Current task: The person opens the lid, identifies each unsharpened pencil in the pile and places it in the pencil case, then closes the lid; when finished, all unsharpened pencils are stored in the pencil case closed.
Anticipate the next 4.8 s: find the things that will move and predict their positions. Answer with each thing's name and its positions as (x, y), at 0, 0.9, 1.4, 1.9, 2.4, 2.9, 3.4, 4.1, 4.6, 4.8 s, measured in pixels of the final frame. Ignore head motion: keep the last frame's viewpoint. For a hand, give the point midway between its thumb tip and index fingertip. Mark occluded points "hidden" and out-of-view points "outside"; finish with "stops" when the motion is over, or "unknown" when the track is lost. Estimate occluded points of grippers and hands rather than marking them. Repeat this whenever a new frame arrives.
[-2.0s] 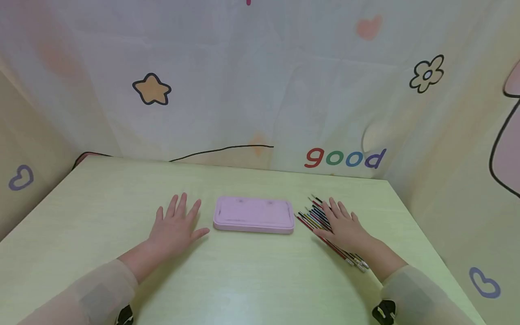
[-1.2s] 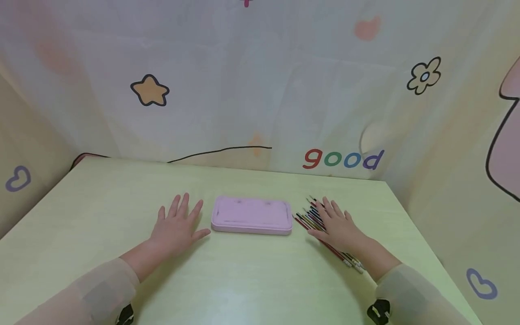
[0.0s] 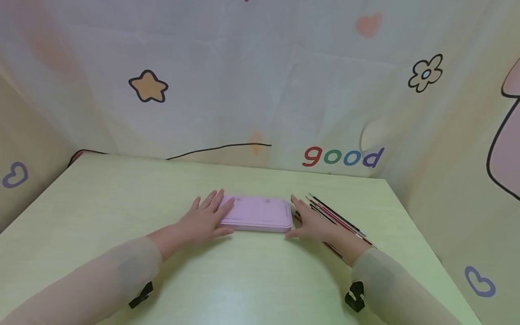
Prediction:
left hand: (238, 211) (251, 211) (251, 211) (251, 211) (253, 213) (257, 214) (258, 216) (254, 213) stops

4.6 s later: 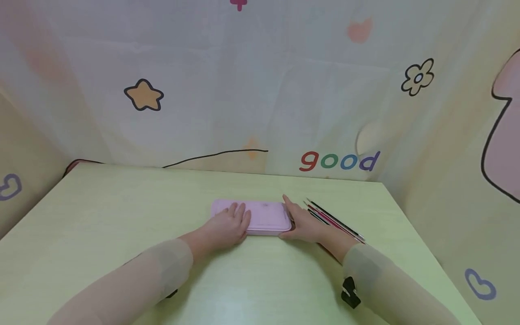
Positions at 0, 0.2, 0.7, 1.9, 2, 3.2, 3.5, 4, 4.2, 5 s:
left hand: (252, 218) (252, 217) (248, 214) (222, 189) (222, 189) (218, 181) (220, 183) (223, 184) (223, 186) (225, 216)

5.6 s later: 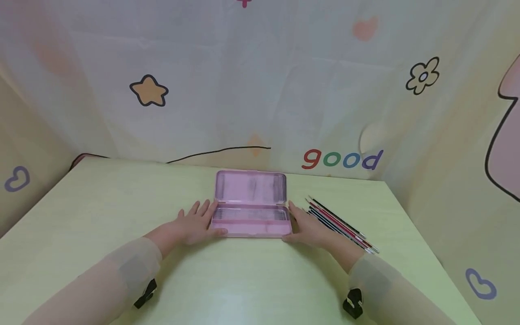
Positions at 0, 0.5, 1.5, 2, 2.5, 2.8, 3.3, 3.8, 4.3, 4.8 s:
dark unsharpened pencil: hidden hidden hidden hidden (340, 228) (340, 227) (338, 227) (338, 226) (341, 222) (336, 217)
right hand: (287, 214) (311, 212) (356, 227) (368, 244) (368, 248) (366, 246) (362, 245) (359, 242) (368, 236) (367, 224)

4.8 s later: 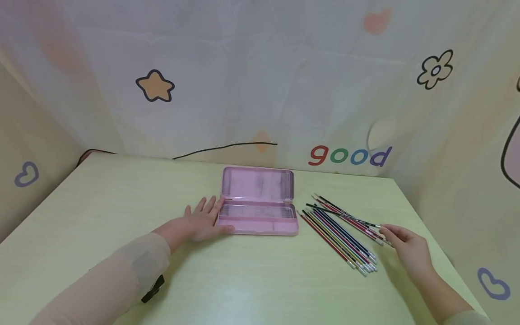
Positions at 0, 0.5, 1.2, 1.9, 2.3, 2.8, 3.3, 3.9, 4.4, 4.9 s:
dark unsharpened pencil: (343, 215) (327, 212) (298, 205) (281, 204) (273, 204) (263, 206) (259, 208) (258, 213) (257, 217) hidden
right hand: (375, 222) (360, 216) (332, 205) (315, 201) (307, 201) (299, 200) (294, 201) (291, 206) (295, 204) (329, 205)

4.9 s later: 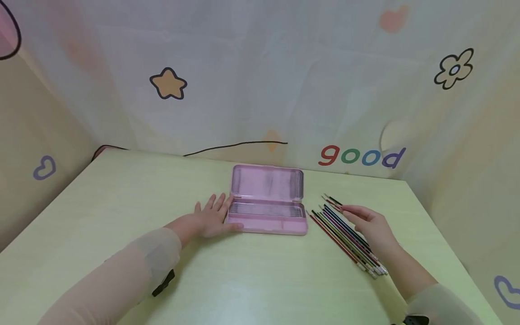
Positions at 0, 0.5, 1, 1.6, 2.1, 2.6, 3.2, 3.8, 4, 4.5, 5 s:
blue striped unsharpened pencil: (353, 229) (353, 229) (353, 229) (353, 229) (353, 229) (353, 229) (353, 229) (353, 226) (353, 226) (356, 221) (353, 214)
right hand: (340, 206) (357, 214) (365, 219) (376, 224) (378, 229) (375, 238) (379, 249) (376, 246) (375, 245) (383, 235) (381, 226)

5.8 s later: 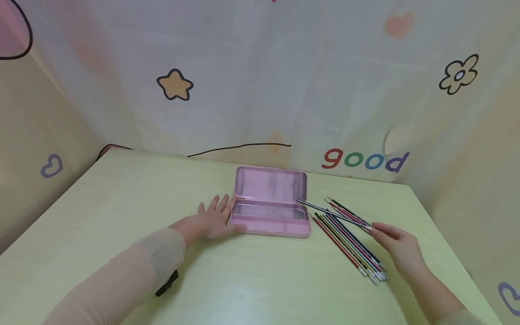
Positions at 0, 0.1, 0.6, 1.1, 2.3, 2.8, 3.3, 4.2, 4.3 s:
blue striped unsharpened pencil: (334, 214) (330, 212) (308, 211) (294, 209) (282, 207) (281, 207) (278, 209) (272, 212) (272, 212)
right hand: (365, 221) (361, 220) (342, 212) (328, 206) (317, 203) (316, 203) (312, 203) (308, 206) (307, 206)

